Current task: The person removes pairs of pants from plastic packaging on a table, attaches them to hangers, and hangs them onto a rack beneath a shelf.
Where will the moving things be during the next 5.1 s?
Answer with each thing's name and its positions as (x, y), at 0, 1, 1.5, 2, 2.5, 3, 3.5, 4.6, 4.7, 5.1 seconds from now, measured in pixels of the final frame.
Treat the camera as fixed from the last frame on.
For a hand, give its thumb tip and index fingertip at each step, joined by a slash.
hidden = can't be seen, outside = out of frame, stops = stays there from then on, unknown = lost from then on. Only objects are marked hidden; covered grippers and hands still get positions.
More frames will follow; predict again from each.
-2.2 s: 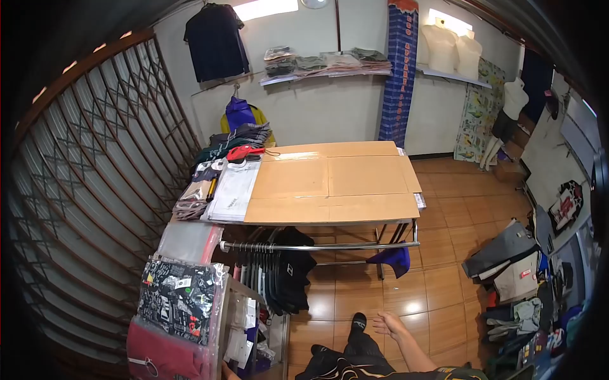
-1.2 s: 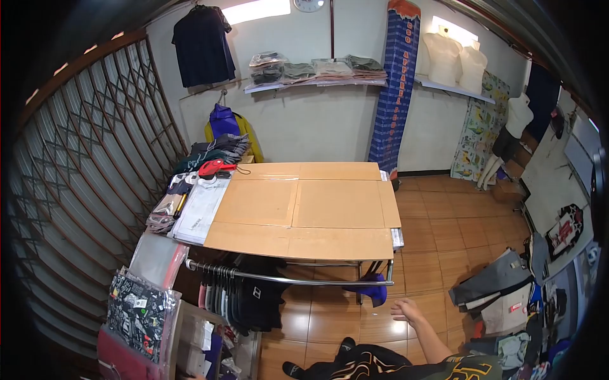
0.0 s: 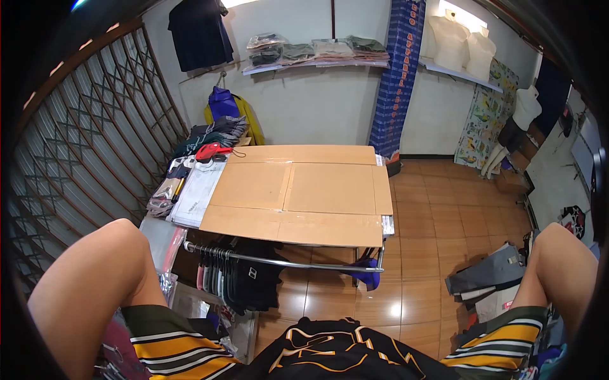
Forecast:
right hand: (539, 290)/(561, 213) (495, 332)/(544, 235) (386, 262)/(377, 261) (329, 313)/(336, 305) (332, 316)/(331, 321) (338, 316)/(338, 315) (368, 326)/(366, 328) (450, 286)/(446, 287) (455, 276)/(451, 277) (456, 242)/(452, 245)

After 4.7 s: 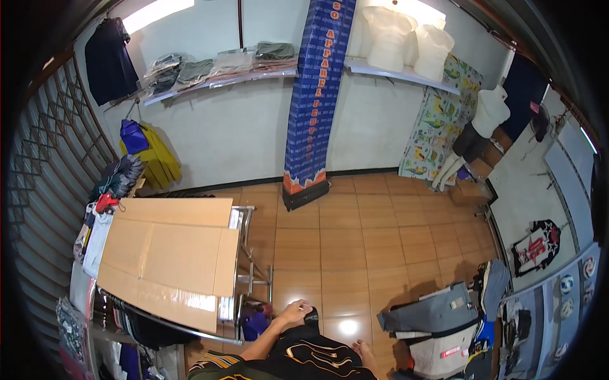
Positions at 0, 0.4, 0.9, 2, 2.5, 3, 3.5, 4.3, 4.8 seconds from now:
folded olive green pants: (276, 51) (276, 51) (276, 51) (276, 51) (274, 51) (278, 51) (279, 77) (272, 164) (245, 228)
clear plastic bag with red strip: (276, 52) (276, 52) (276, 52) (276, 52) (274, 52) (278, 52) (279, 79) (276, 167) (250, 230)
left hand: (311, 309)/(308, 304) (306, 253)/(301, 251) (289, 191)/(284, 191) (265, 48)/(258, 45) (266, 50)/(254, 48) (268, 48)/(263, 45) (277, 81)/(267, 76) (288, 171)/(270, 177) (254, 240)/(232, 253)
right hand: (359, 341)/(356, 339) (364, 300)/(362, 301) (350, 235)/(350, 238) (293, 47)/(296, 46) (286, 48)/(294, 47) (288, 45)/(288, 45) (297, 76)/(290, 70) (287, 145)/(262, 147) (258, 200)/(233, 201)

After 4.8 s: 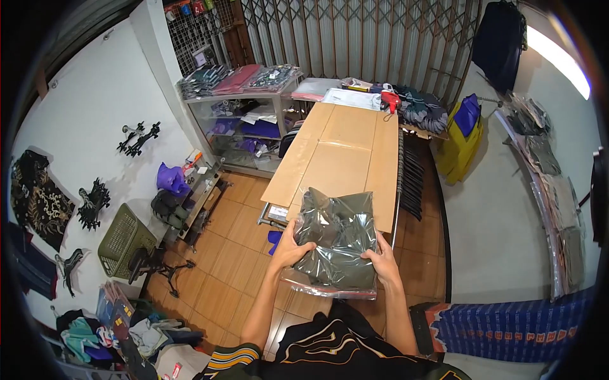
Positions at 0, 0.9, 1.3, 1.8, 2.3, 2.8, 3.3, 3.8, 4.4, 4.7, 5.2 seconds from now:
folded olive green pants: (335, 238) (338, 169) stops
clear plastic bag with red strip: (334, 244) (336, 173) (335, 172) stops
left hand: (315, 244)/(306, 221) (320, 168)/(308, 157) (320, 166)/(305, 154) (309, 193)/(295, 171) (334, 205)/(339, 193) (343, 206)/(349, 198) (345, 203)/(347, 198) (348, 202)/(347, 200) (334, 200)/(338, 196) (331, 186)/(335, 177) (315, 187)/(320, 179)
right hand: (364, 256)/(369, 228) (354, 179)/(364, 166) (356, 179)/(371, 166) (352, 216)/(354, 216) (352, 216)/(349, 215) (350, 211)/(349, 213) (350, 213)/(348, 214) (351, 212)/(349, 215) (343, 212)/(350, 213) stops

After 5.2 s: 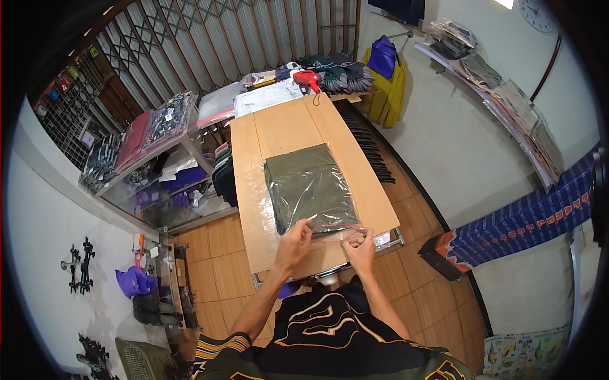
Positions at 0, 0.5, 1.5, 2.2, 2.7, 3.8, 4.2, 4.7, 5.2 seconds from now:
folded olive green pants: (309, 190) (309, 190) (309, 190) (309, 190) (315, 202) (316, 220) (318, 212) stops
clear plastic bag with red strip: (308, 196) (309, 194) (322, 199) (314, 203) (315, 205) (309, 205) (306, 191) (285, 134) (167, 188)
left hand: (309, 233)/(309, 222) (292, 191)/(292, 180) (298, 222)/(297, 218) (294, 170)/(277, 153) (299, 168)/(283, 164) (263, 160)/(262, 168) (265, 126)/(265, 133) (229, 56)/(233, 62) (105, 169)/(117, 169)
right hand: (346, 240)/(358, 231) (344, 242)/(355, 234) (347, 243)/(356, 238) (307, 241)/(309, 218) (314, 233)/(313, 225) (312, 253)/(326, 235) (302, 249)/(321, 231) (303, 252)/(320, 232) (294, 247)/(317, 228)

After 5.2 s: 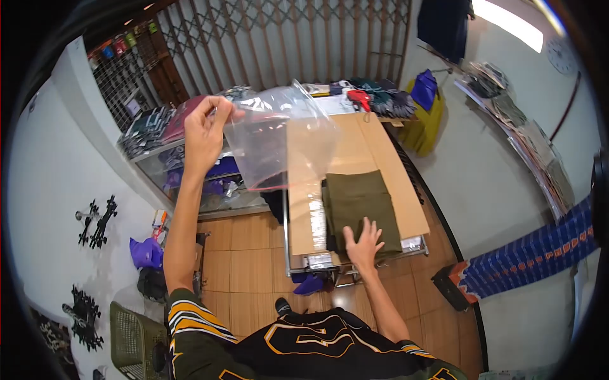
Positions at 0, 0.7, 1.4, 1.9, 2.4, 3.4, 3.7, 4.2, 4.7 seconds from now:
clear plastic bag with red strip: (281, 136) (210, 216) (209, 181) (236, 142) (251, 107) (274, 98) (274, 105) stops
left hand: (227, 101)/(233, 107) (142, 194)/(146, 197) (170, 152)/(171, 154) (200, 121)/(203, 120) (227, 87)/(230, 84) (260, 80)/(260, 79) (262, 86)/(261, 86) (267, 97)/(269, 92) (263, 116)/(267, 112)
right hand: (345, 230)/(366, 219) (234, 194)/(229, 201) (236, 140)/(232, 145) (263, 112)/(261, 115) (274, 81)/(275, 82) (276, 78)/(279, 74) (270, 103)/(272, 97) stops

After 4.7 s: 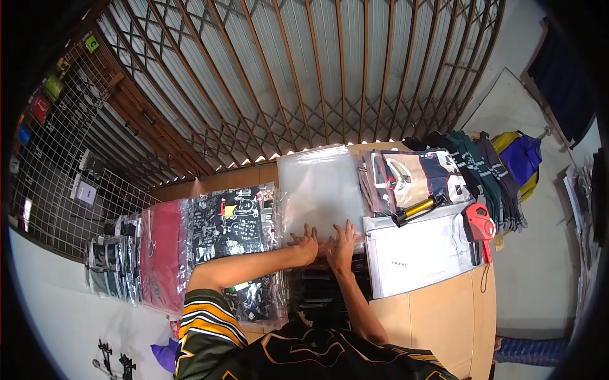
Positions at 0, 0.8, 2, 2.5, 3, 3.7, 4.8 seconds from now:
left hand: (312, 261)/(317, 239) (319, 307)/(323, 274) outside outside outside outside outside
right hand: (332, 239)/(336, 225) (322, 285)/(334, 270) outside outside outside outside outside

